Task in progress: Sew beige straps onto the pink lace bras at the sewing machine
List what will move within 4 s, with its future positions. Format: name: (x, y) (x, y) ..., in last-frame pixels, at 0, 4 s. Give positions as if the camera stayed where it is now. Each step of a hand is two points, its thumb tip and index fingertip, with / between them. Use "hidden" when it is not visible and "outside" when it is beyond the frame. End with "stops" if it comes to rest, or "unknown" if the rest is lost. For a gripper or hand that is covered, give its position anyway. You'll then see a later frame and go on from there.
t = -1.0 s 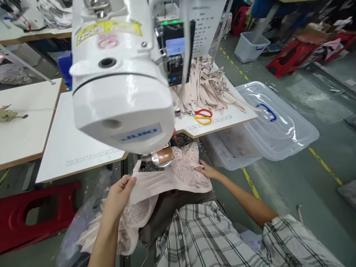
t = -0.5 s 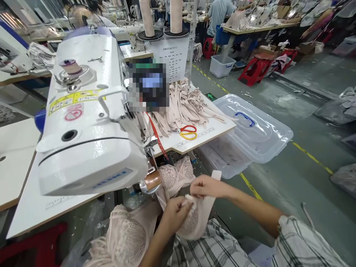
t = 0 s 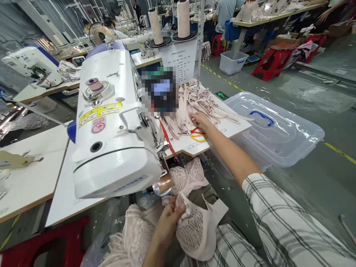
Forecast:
pink lace bra: (197, 226) (179, 197)
left hand: (185, 202)/(189, 199) (159, 196)/(164, 189)
right hand: (187, 113)/(192, 116) (159, 165)/(159, 163)

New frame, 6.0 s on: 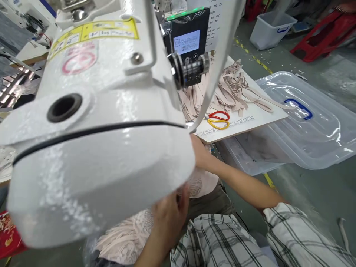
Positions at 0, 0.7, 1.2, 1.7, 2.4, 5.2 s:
pink lace bra: (200, 183) (189, 185) (189, 185) (188, 204) (190, 206) (189, 211)
beige strap: hidden hidden hidden (180, 168) (81, 221) (197, 212)
left hand: (183, 186)/(176, 171) (170, 180)/(163, 178) (170, 182)/(163, 178) (186, 196)/(186, 199) (29, 212)/(18, 220) (245, 180)/(234, 169)
right hand: (172, 147)/(171, 147) (186, 158)/(185, 156) (189, 167)/(188, 161) (200, 227)/(206, 229) (216, 180)/(214, 176) (192, 217)/(193, 212)

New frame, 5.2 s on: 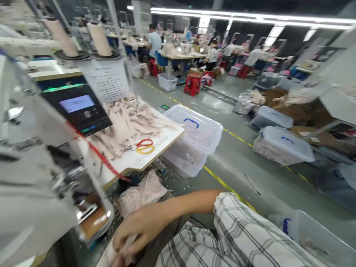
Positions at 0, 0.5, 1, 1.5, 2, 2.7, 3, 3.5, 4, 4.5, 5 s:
pink lace bra: (120, 251) (98, 259) (108, 249) (107, 248) (106, 243) (106, 250) (103, 251) (62, 266) (68, 253) (74, 248) (69, 249)
beige strap: (129, 245) (108, 244) (125, 236) (125, 235) (125, 230) (131, 227) (122, 225) (94, 216) hidden hidden hidden
left hand: (164, 185)/(159, 181) (105, 244)/(115, 241) (115, 252)/(122, 253) (112, 248)/(117, 239) (114, 244)/(122, 236) (113, 235)/(114, 245) (106, 240)/(113, 240) outside (98, 247)/(90, 229) (97, 245)/(96, 222) (92, 242)/(99, 220)
right hand: (126, 256)/(124, 250) (113, 246)/(108, 252) (125, 244)/(122, 249) (122, 242)/(122, 245) (125, 234)/(125, 232) (116, 235)/(119, 240) (116, 234)/(118, 236) (96, 222)/(100, 225) (98, 219)/(102, 213) (98, 214)/(97, 218) (101, 214)/(93, 221)

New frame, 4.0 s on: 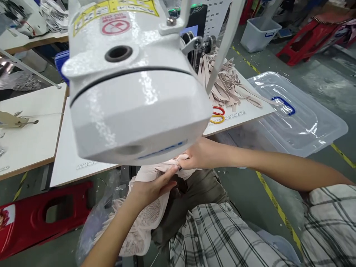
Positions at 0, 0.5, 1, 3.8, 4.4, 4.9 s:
pink lace bra: (161, 172) (163, 171) (162, 170) (169, 170) (216, 196) (190, 179)
left hand: (172, 179)/(177, 165) (174, 178)/(177, 162) (173, 174)/(179, 161) (176, 176)/(160, 158) (198, 206)/(203, 190) (184, 177)/(184, 189)
right hand: (182, 161)/(190, 159) (181, 157)/(179, 160) (186, 159)/(180, 161) unknown

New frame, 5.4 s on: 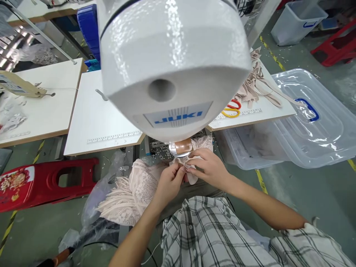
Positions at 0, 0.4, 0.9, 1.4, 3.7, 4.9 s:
pink lace bra: (190, 169) (194, 161) (184, 164) (183, 170) (194, 182) (169, 161)
beige strap: (186, 165) (185, 160) (171, 175) (172, 180) (203, 152) hidden
red and yellow scissors: (231, 108) (231, 108) (230, 132) (203, 177) (231, 99) (231, 99)
left hand: (185, 166)/(185, 179) (187, 162)/(180, 174) (175, 162)/(175, 167) (178, 166)/(178, 173) unknown
right hand: (188, 168)/(187, 166) (199, 149)/(194, 148) (226, 133)/(225, 129) (204, 180)/(198, 172) (201, 162)/(195, 166) unknown

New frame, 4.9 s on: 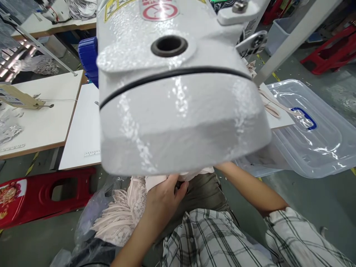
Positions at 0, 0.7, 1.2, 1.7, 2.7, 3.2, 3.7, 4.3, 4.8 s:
pink lace bra: (170, 179) (161, 184) (169, 173) (173, 173) (194, 182) (212, 193) (208, 158) (189, 169) (204, 166)
pink lace bra: hidden hidden hidden hidden (148, 201) (148, 201) (148, 201) (141, 205) (217, 224)
left hand: (183, 182)/(181, 170) (183, 181)/(181, 167) (175, 183)/(167, 167) (185, 183)/(175, 164) (213, 223)/(195, 190) unknown

